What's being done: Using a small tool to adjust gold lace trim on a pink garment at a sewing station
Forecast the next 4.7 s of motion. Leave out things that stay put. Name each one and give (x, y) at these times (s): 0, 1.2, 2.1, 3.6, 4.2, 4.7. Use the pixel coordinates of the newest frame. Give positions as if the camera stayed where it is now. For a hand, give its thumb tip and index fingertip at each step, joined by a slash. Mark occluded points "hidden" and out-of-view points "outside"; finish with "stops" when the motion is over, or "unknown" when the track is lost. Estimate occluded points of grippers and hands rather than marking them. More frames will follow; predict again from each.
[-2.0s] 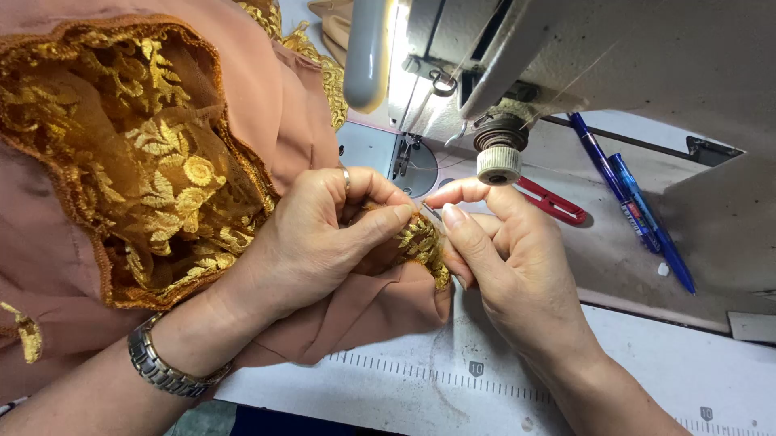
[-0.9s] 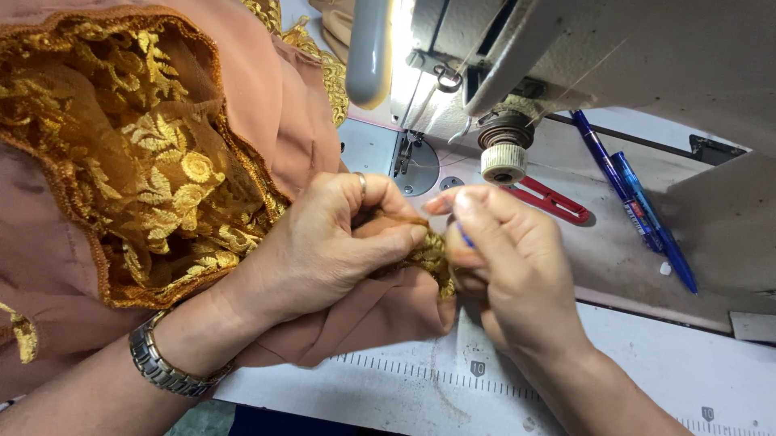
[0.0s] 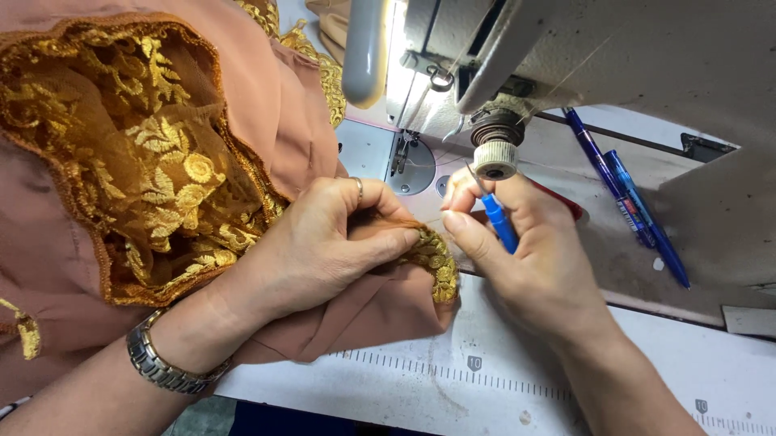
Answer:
pink garment with gold lace: (188, 185) (185, 180) (190, 185) (185, 187) (180, 191) (168, 195)
blue seam ripper: (495, 214) (504, 210) (498, 212) (494, 230) (481, 233) (486, 230)
left hand: (409, 238)/(411, 239) (394, 193)/(388, 214) (411, 223)/(414, 223) (404, 209)/(414, 206) (373, 185)/(387, 188) (405, 302)/(398, 293)
right hand: (452, 214)/(454, 219) (447, 209)/(458, 219) (441, 209)/(452, 226) (449, 200)/(436, 192) (435, 244)/(440, 253) (436, 235)/(457, 254)

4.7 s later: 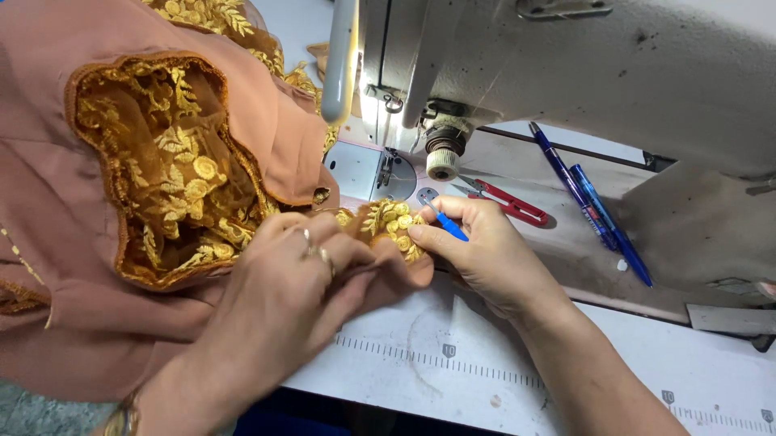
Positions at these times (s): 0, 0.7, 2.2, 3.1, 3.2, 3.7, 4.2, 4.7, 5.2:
blue seam ripper: (447, 223) (443, 225) (434, 234) (430, 240) (426, 243) (459, 212) (441, 228) (447, 218) (436, 227)
left hand: (373, 271)/(367, 264) (413, 249)/(383, 244) (365, 249)/(366, 252) (355, 243)/(359, 227) (357, 241)/(363, 229) (335, 231)/(339, 223) (377, 237)/(374, 221) (378, 229)/(372, 226) (377, 228)/(377, 230)
right hand: (407, 229)/(424, 243) (409, 230)/(396, 234) (381, 248)/(380, 236) (388, 249)/(381, 249) (382, 259)/(389, 262) (425, 218)/(441, 228) (398, 236)/(406, 243) (413, 220)/(420, 230) (395, 228)/(397, 237)

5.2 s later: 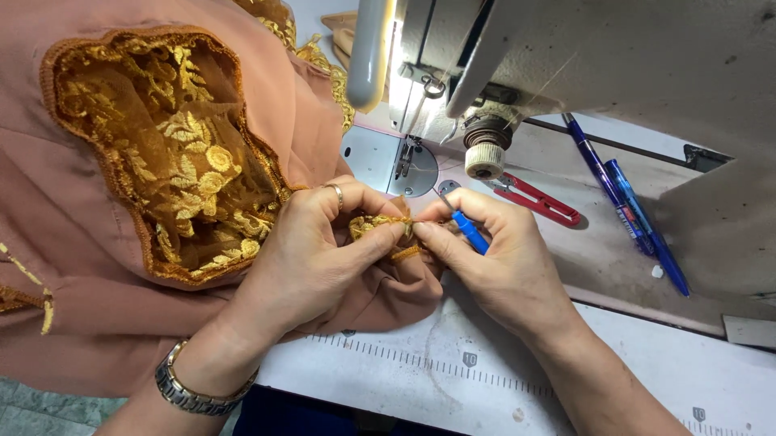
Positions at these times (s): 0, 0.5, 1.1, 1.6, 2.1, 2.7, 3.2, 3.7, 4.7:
blue seam ripper: (467, 228) (462, 240) (455, 256) (453, 233) (502, 210) (503, 211) (513, 203) (484, 217) (468, 254)
left hand: (401, 228)/(401, 230) (402, 224)/(397, 222) (400, 229)/(407, 232) (409, 237)/(417, 247) (410, 233)/(414, 236) (413, 235)/(418, 242) (413, 237)/(411, 245) (403, 222)/(408, 225) (399, 210)/(410, 214)
right hand: (420, 226)/(422, 237) (464, 206)/(439, 237) (409, 233)/(391, 206) (411, 222)/(415, 228) (466, 190)/(468, 205) (461, 193)/(469, 220) (472, 187)/(486, 209) (439, 216)/(446, 228) (427, 230)/(409, 206)

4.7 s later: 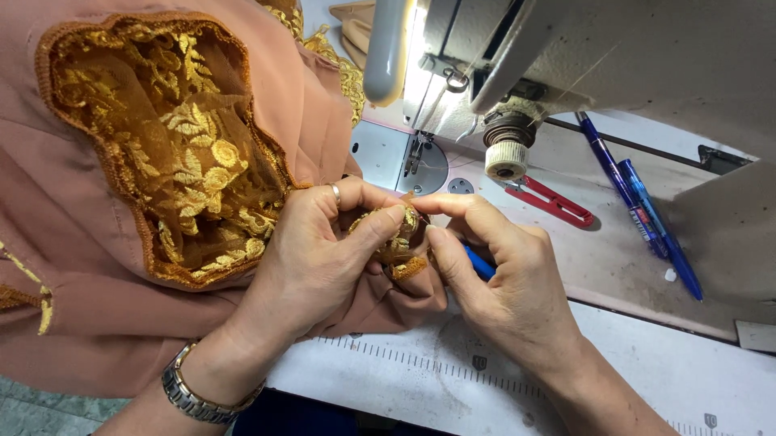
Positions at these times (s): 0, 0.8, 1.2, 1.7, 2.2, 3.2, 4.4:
blue seam ripper: (473, 258) (470, 254) (474, 258) (483, 240) (491, 225) (473, 260) (474, 260)
left hand: (401, 211)/(413, 215) (408, 220)/(414, 222) (412, 227)/(416, 226) (418, 231)/(417, 233) (411, 226)/(409, 229) (398, 210)/(409, 207) (406, 218)/(414, 217)
right hand: (431, 232)/(412, 207) (429, 229)/(416, 211) (435, 225)/(411, 214) (467, 195)/(443, 215) (440, 223)/(449, 239) (430, 227)/(414, 210) (432, 225)/(417, 215)

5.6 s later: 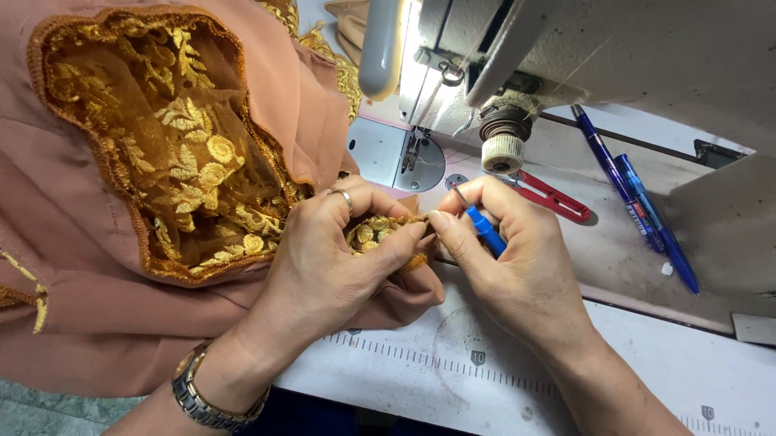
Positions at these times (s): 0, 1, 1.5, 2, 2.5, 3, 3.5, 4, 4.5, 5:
blue seam ripper: (481, 226) (467, 261) (469, 261) (470, 263) (471, 264) (471, 266) (462, 266) (487, 229) (493, 223) (475, 277)
left hand: (423, 231)/(408, 227) (395, 205)/(406, 211) (397, 206)/(408, 213) (401, 212)/(410, 215) (399, 211)/(408, 215) (402, 215)/(411, 218) (417, 234)/(416, 250) (413, 221)/(412, 233) (405, 218)/(403, 231) (399, 217)/(403, 217)
right hand: (437, 217)/(444, 226) (428, 227)/(408, 210) (429, 225)/(406, 207) (428, 226)/(409, 214) (429, 228)/(408, 211) (428, 229)/(409, 215) (423, 226)/(433, 239) (431, 228)/(420, 219) (441, 218)/(451, 227) (428, 236)/(403, 217)

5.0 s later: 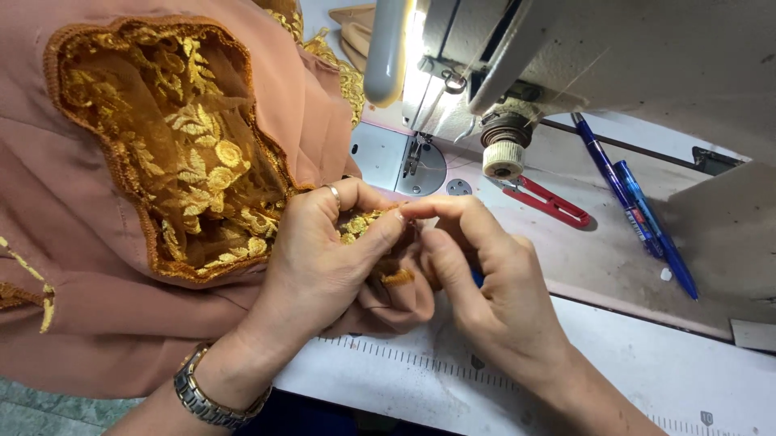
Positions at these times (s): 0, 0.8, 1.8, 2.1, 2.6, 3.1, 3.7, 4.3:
blue seam ripper: (475, 274) (472, 264) (476, 238) (477, 231) (481, 228) (470, 263) stops
left hand: (401, 216)/(405, 216) (401, 210)/(416, 219) (419, 231)/(423, 245) (410, 217)/(419, 225) (424, 223)/(414, 236) (395, 203)/(406, 215) (398, 206)/(411, 215) (401, 212)/(411, 224)
right hand: (430, 233)/(405, 216) (430, 227)/(407, 209) (433, 207)/(440, 235) (424, 225)/(418, 228) (432, 218)/(436, 226) (428, 227)/(407, 206) (429, 225)/(407, 207) (429, 223)/(408, 213)

